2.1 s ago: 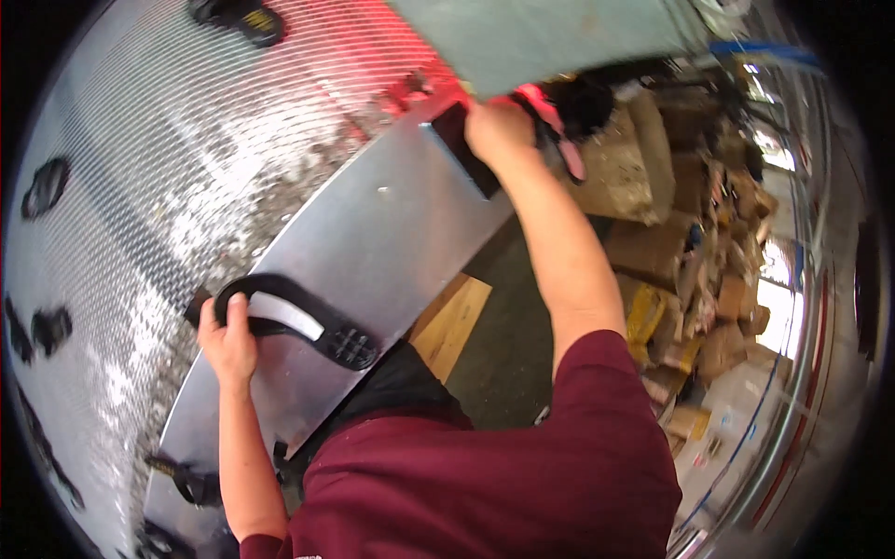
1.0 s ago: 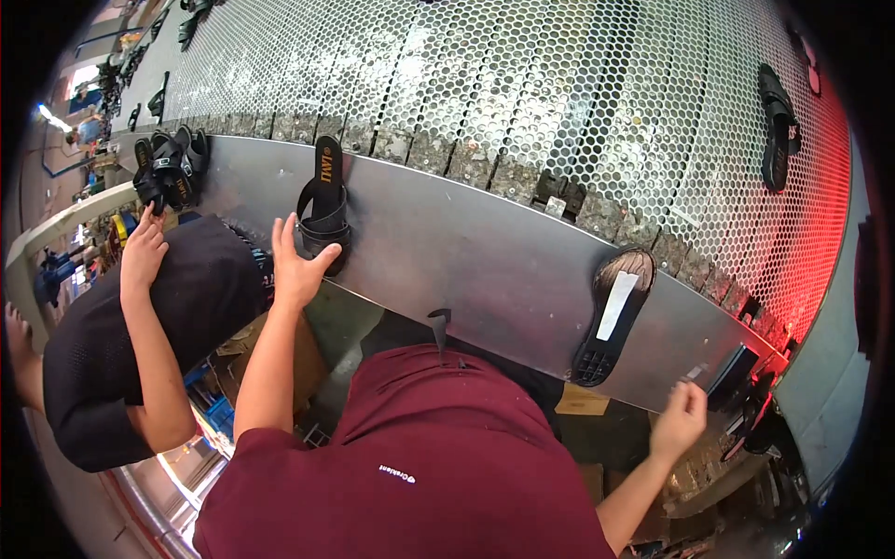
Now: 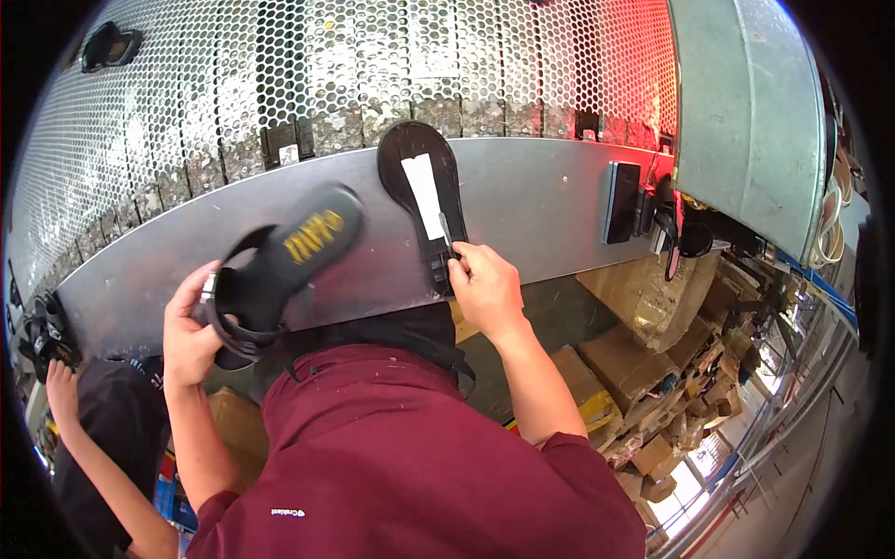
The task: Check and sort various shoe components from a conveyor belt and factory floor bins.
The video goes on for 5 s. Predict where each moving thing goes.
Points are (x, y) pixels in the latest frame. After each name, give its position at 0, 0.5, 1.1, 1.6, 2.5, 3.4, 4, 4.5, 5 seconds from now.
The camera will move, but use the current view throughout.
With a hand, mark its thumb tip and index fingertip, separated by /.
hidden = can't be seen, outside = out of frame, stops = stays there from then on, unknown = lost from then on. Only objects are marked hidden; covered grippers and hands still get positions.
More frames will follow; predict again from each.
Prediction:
black buckled sandal with gold logo: (277, 274) (410, 309) (474, 308) (533, 230) (519, 199) (542, 196) (550, 195) (560, 193) (570, 191)
left hand: (234, 316)/(219, 264) (342, 305)/(363, 260) (446, 271)/(456, 232) (445, 143)/(437, 148) (500, 173)/(490, 118) (525, 175)/(518, 126) (530, 165)/(521, 129) (538, 164)/(536, 132) (551, 159)/(546, 127)
right hand: (456, 258)/(461, 244) (505, 259)/(516, 239) (487, 338)/(486, 290) (515, 269)/(512, 256) (493, 251)/(488, 243) (510, 250)/(503, 241) (519, 245)/(513, 237) (527, 247)/(521, 244) (533, 243)/(524, 239)

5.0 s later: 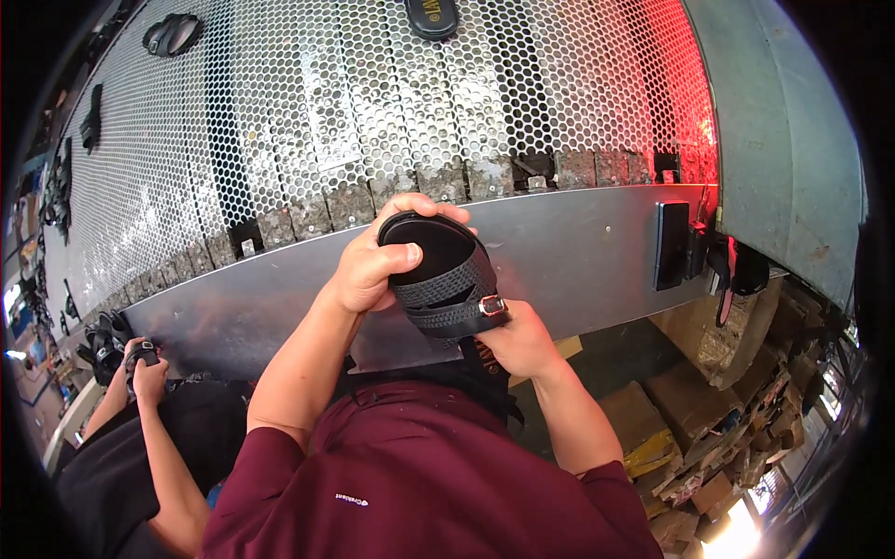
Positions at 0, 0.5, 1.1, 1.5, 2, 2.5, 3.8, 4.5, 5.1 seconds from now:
black outsole with white strip: hidden hidden hidden hidden (485, 264) (500, 263) hidden hidden (550, 232)
black buckled sandal with gold logo: (446, 286) (456, 287) (475, 270) (480, 271) (472, 304) (484, 301) (532, 273) (537, 269) (531, 258)
left hand: (419, 251)/(432, 203) (441, 251)/(438, 217) (425, 241)/(432, 226) (429, 245)/(433, 248) (451, 270)/(457, 246) (462, 261)/(461, 245) (459, 231)/(464, 217) (485, 253)/(477, 230) (469, 256)/(457, 232)
right hand: (468, 323)/(458, 318) (474, 318)/(472, 317) (493, 305)/(482, 300) (500, 304)/(488, 299) (505, 327)/(506, 319) (521, 323)/(525, 316) (560, 297)/(552, 293) (567, 296)/(559, 291) (581, 270)/(577, 259)

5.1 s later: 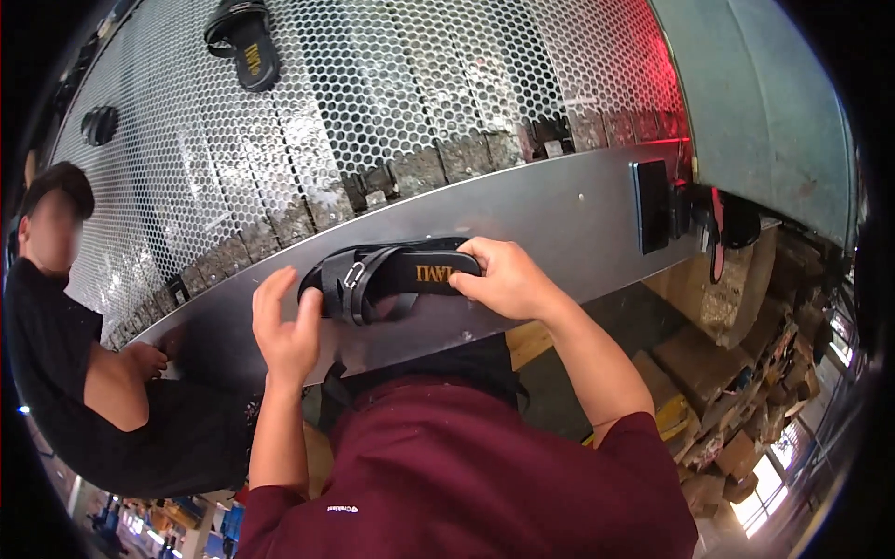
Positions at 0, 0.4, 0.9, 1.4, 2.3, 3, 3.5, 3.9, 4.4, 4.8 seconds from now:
black buckled sandal with gold logo: (389, 278) (383, 282) (416, 281) (418, 286) (441, 278) (451, 281) (467, 264) (496, 249) (500, 247) (506, 244)
left hand: (320, 290)/(304, 270) (449, 300)/(467, 246) (451, 312)/(465, 247) (456, 316)/(469, 250) (487, 303)/(496, 239) (503, 259)/(489, 246) (510, 223)/(497, 224) (504, 272)/(498, 227) (521, 292)/(521, 264) (530, 274)/(525, 250)
right hand: (457, 279)/(457, 266) (471, 292)/(469, 260) (478, 304)/(473, 243) (484, 303)/(478, 243) (506, 265)/(501, 228) (549, 234)/(537, 201) (526, 253)/(510, 253) (552, 229)/(536, 231) (554, 247)/(536, 239) (558, 244)/(544, 239)

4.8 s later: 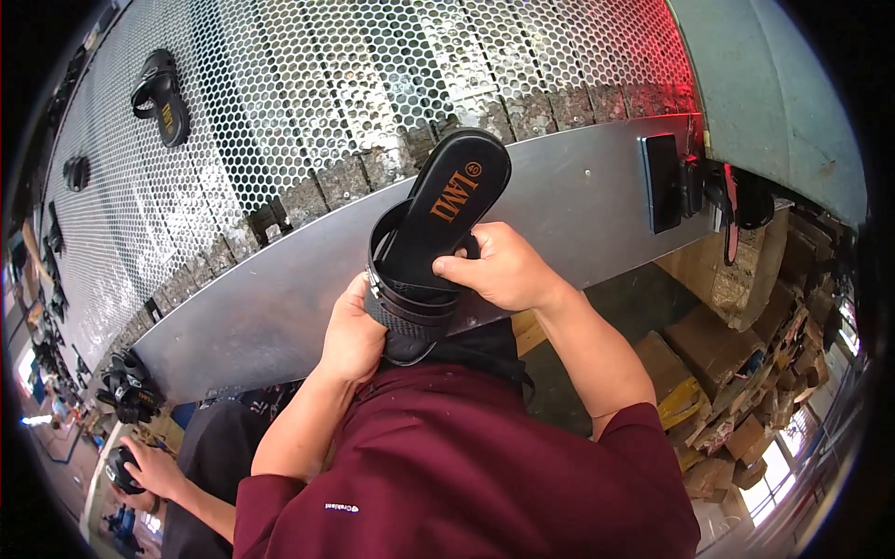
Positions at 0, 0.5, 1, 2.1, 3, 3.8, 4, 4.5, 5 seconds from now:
black buckled sandal with gold logo: (432, 249) (459, 240) (470, 244) outside outside stops
black sandal upper with pink underside: (727, 214) (727, 214) (727, 214) (727, 214) (727, 214) (727, 214) (727, 214) (727, 214) (746, 175)
left hand: (412, 295)/(410, 268) (422, 287)/(420, 275) (433, 282)/(418, 245) (217, 78)/(212, 83) (356, 184)/(327, 164) (344, 170)/(311, 166) (307, 183)/(275, 186) (356, 204)/(312, 203) (370, 185)/(324, 183)
right hand: (437, 263)/(425, 256) (449, 266)/(440, 254) (458, 266)/(448, 253) (488, 228)/(479, 222) (521, 192)/(520, 171) (547, 166)/(558, 138) (539, 159)/(551, 131) (632, 260)/(631, 218) (756, 211)/(741, 199)

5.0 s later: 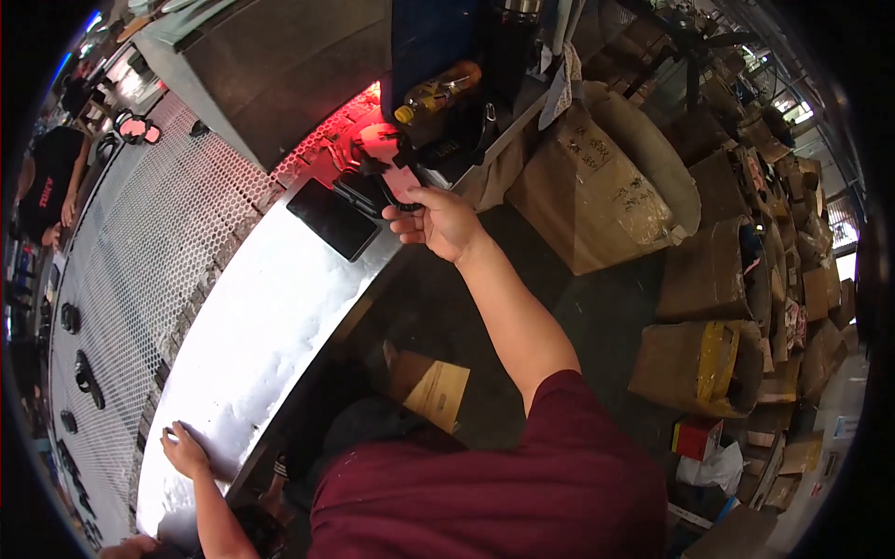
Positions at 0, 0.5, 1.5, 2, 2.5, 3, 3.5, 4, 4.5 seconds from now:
black sandal upper with pink underside: (392, 168) (362, 230) (218, 342) (222, 334) (210, 339) (232, 351) (228, 334) (146, 350) (160, 312)
black buckled sandal upper with gold logo: (459, 137) (459, 137) (472, 126) (536, 106) (345, 241) (277, 277) (238, 280) (144, 323) (166, 291)
left hand: (174, 423)/(163, 429) (226, 393)/(206, 377) (262, 363)/(270, 361) (267, 355)/(274, 354) (251, 353)/(247, 335) (297, 372)/(292, 336) (296, 355)/(294, 341) (186, 334)/(183, 315) (204, 298)/(202, 294)
right hand: (421, 181)/(400, 194) (381, 330)/(382, 320) (471, 123)/(512, 107) (545, 115)/(541, 116) (351, 230)/(352, 204) (282, 267)/(282, 226) (260, 296)/(260, 255) (297, 304)/(284, 262) (313, 309)/(301, 270)

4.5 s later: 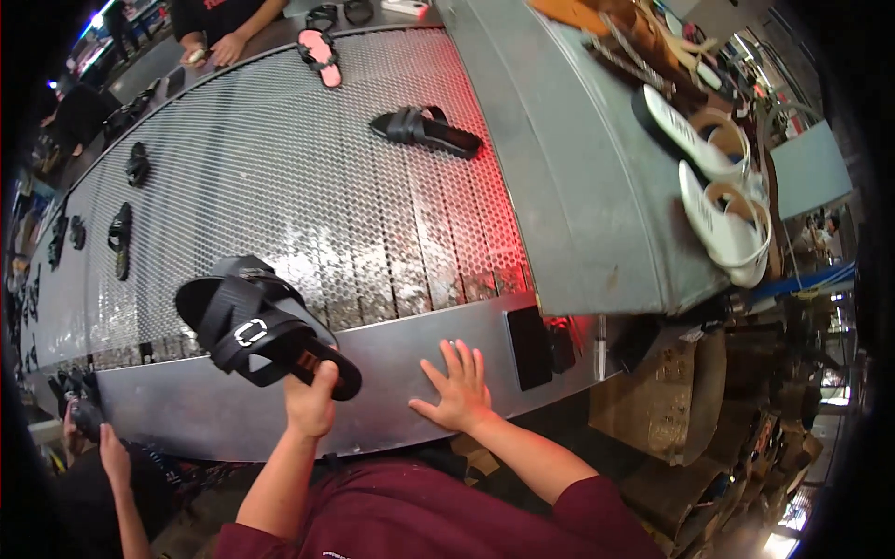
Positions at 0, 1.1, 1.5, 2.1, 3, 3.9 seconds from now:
black sandal upper with pink underside: (263, 335) (300, 362) (300, 365) (333, 366) (657, 441) (664, 495)
black buckled sandal upper with gold logo: (270, 289) hidden hidden (332, 285) (712, 420) (658, 514)
left hand: (329, 363)/(323, 346) (342, 406)/(350, 411) (342, 405)/(350, 412) (409, 411)/(399, 385) (635, 471)/(643, 462) (657, 506)/(649, 496)
right hand: (415, 405)/(423, 362) (454, 397)/(462, 352) (464, 394)/(470, 349) (450, 390)/(461, 347) (622, 473)/(615, 466) (627, 515)/(622, 510)

